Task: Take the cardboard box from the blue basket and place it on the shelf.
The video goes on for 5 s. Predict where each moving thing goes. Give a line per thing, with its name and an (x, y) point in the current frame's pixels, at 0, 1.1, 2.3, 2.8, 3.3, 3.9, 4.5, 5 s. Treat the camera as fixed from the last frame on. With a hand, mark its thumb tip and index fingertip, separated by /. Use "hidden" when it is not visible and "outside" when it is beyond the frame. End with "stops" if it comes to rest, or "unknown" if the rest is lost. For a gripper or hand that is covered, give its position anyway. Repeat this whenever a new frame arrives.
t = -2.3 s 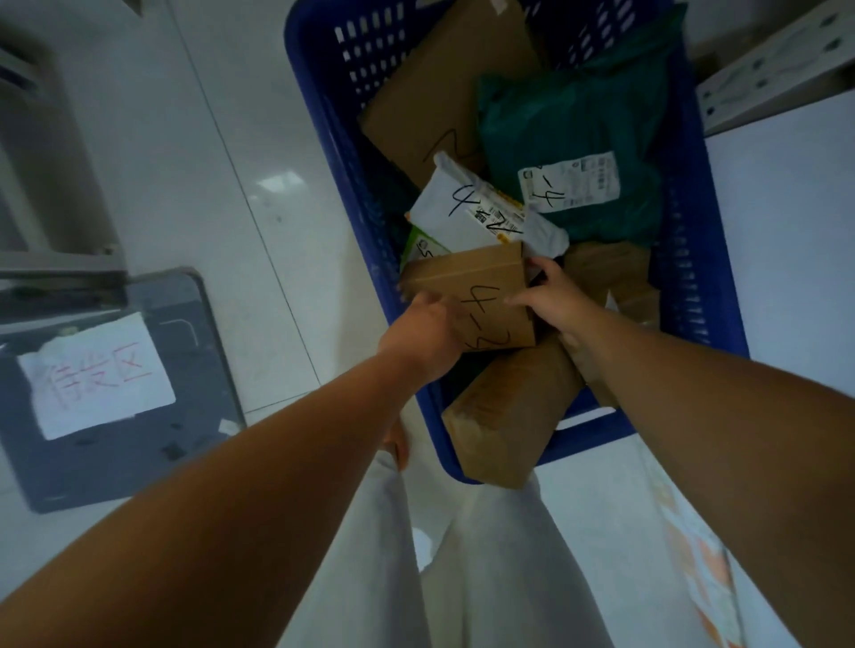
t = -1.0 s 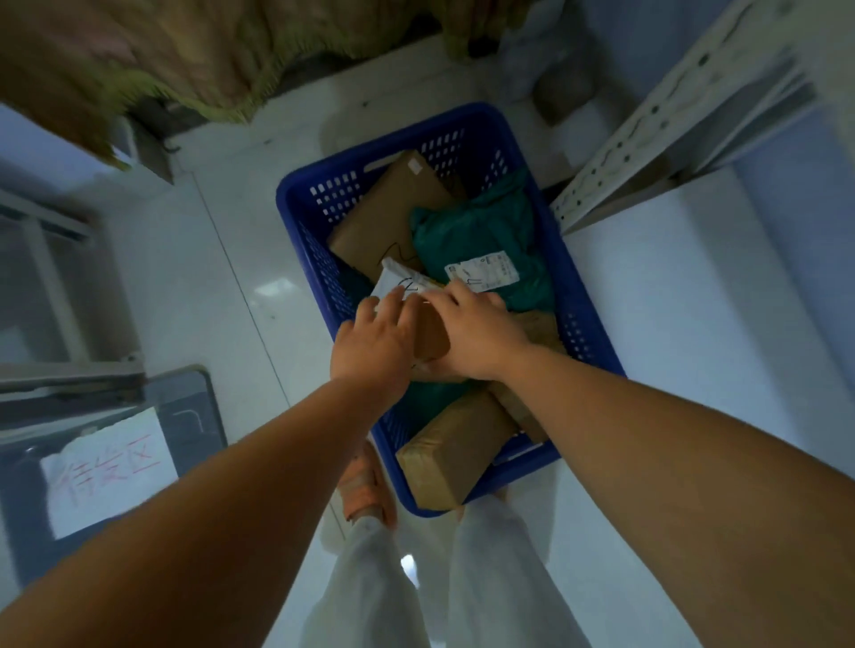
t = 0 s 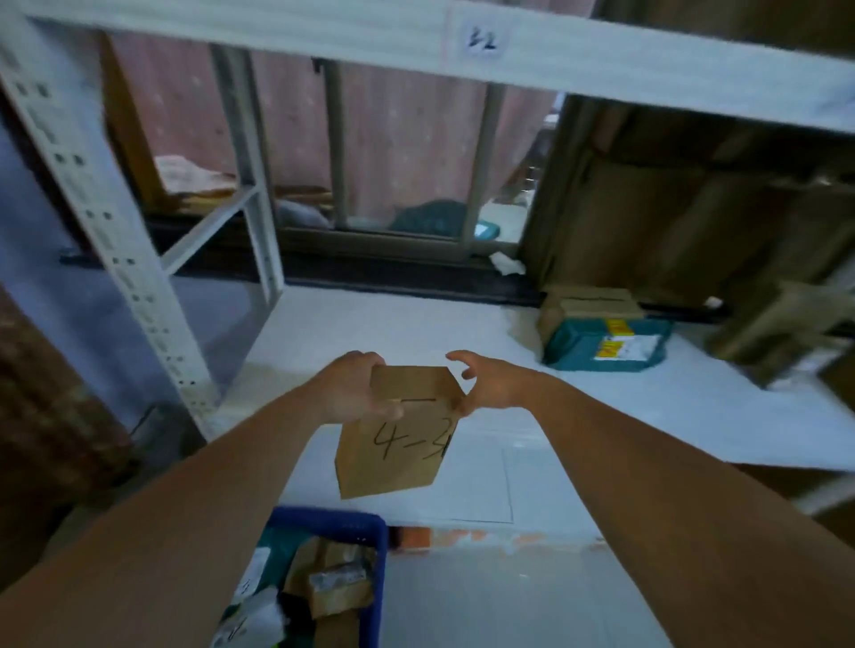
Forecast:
small cardboard box marked 4-3: (398, 430) (648, 374) (657, 340) (662, 334) stops
long cardboard box marked 3-3: (337, 632) (337, 632) (337, 632) (337, 632) (337, 632) (337, 632) outside outside
left hand: (408, 411)/(394, 381) (661, 373)/(645, 330) (645, 332)/(624, 306) (506, 434)/(486, 430) outside outside outside outside
right hand: (456, 417)/(447, 356) (690, 374)/(682, 338) (670, 308)/(653, 283) (571, 429)/(542, 421) (418, 563)/(405, 562) (300, 595)/(271, 603) outside outside

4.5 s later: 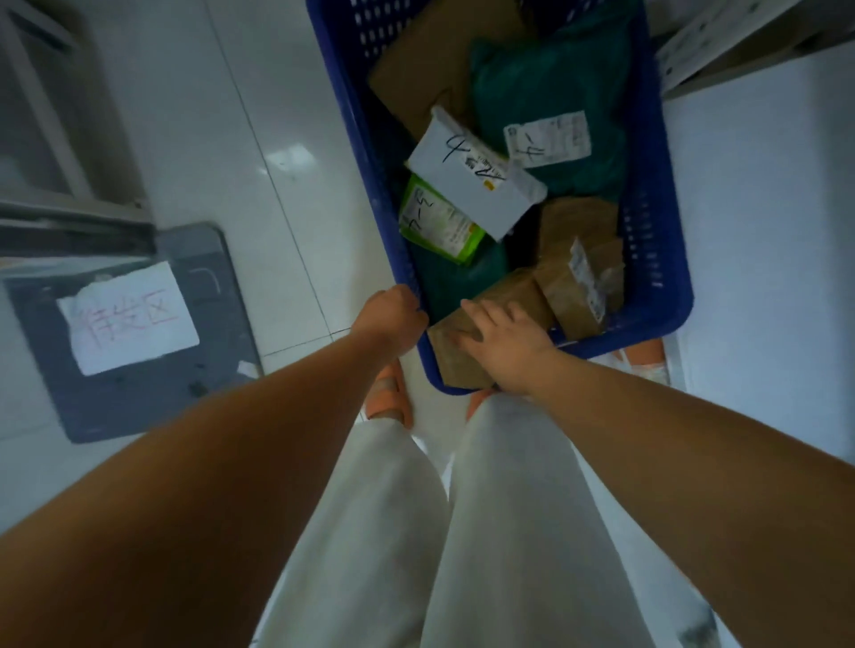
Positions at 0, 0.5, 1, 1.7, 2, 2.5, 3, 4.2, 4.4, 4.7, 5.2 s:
long cardboard box marked 3-3: (488, 327) (467, 300) (499, 186) outside hidden hidden hidden hidden hidden hidden hidden
left hand: (413, 311)/(410, 305) (413, 320)/(411, 308) (476, 225)/(437, 201) unknown
right hand: (488, 362)/(447, 327) (476, 342)/(455, 276) (563, 93)/(599, 25) unknown

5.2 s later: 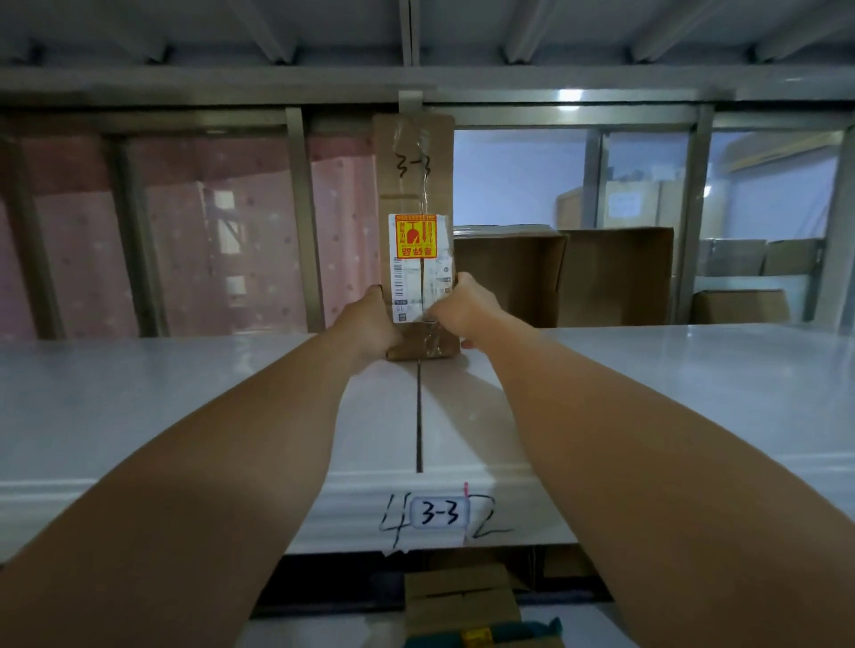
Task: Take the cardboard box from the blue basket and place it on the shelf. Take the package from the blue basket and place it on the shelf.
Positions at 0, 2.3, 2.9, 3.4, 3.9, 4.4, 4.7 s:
right hand: (423, 306)/(438, 288) outside unknown

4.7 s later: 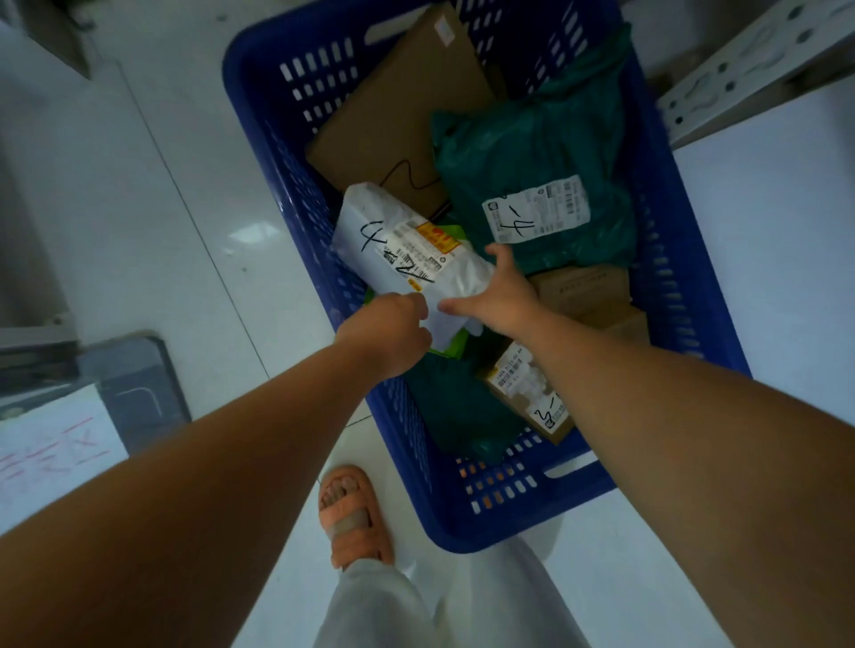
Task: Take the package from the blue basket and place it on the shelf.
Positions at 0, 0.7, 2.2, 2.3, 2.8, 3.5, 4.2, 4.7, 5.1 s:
white plastic package: (407, 261) (450, 290) hidden hidden hidden hidden hidden hidden hidden
left hand: (419, 328)/(423, 308) (421, 379)/(497, 228) unknown
right hand: (440, 305)/(483, 257) (533, 334)/(531, 288) unknown

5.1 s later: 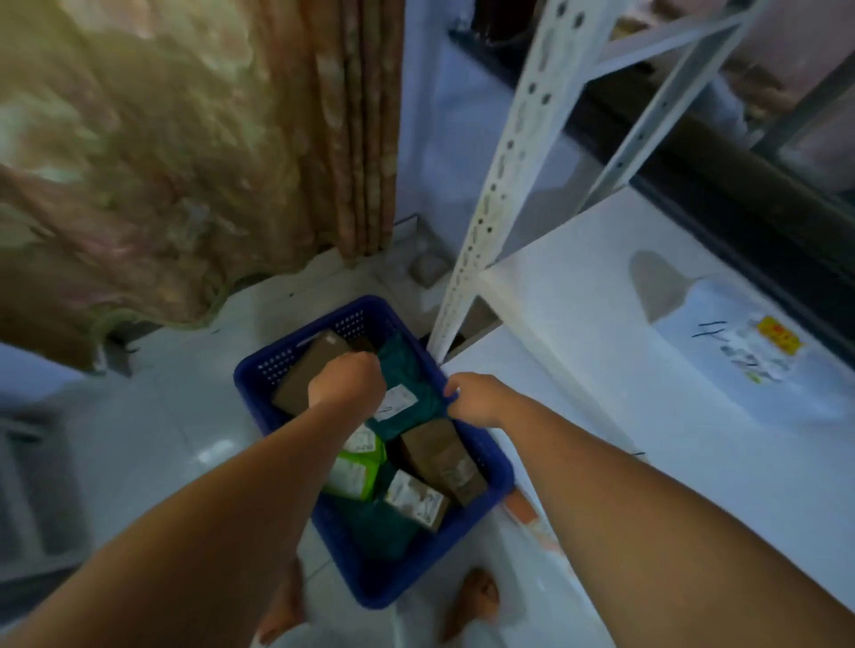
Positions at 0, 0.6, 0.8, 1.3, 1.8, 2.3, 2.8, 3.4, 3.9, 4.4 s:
large teal mailer bag marked 3-4: (398, 390) (398, 390) (369, 387) (372, 395) (356, 427) (378, 393) (512, 343) hidden hidden hidden
left hand: (369, 369)/(368, 378) (298, 422)/(304, 425) (318, 435)/(323, 435) (343, 418)/(338, 421) (365, 430)/(338, 383) (379, 390)/(351, 351) (490, 341)/(498, 263) unknown
right hand: (455, 408)/(453, 398) (357, 423)/(373, 393) (372, 407)/(391, 377) (377, 397)/(394, 394) (375, 421)/(383, 411) (418, 376)/(441, 353) (576, 419)/(683, 319) unknown

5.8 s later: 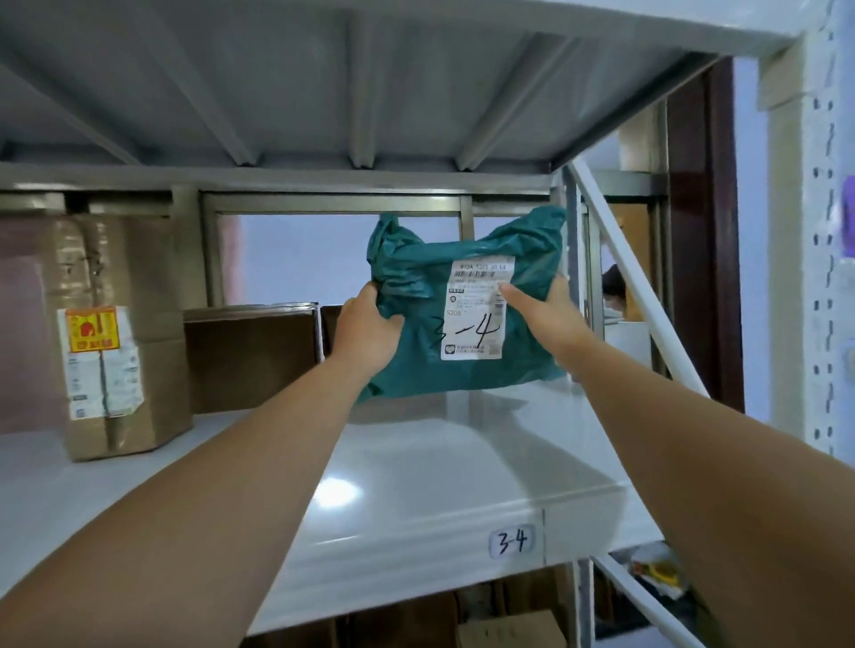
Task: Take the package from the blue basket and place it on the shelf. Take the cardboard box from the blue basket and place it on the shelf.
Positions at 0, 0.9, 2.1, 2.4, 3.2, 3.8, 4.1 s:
large teal mailer bag marked 3-4: (465, 307) (458, 347) hidden hidden hidden hidden hidden
left hand: (400, 312)/(392, 293) (366, 316)/(346, 308) unknown
right hand: (500, 282)/(526, 275) (469, 344)/(458, 292) unknown

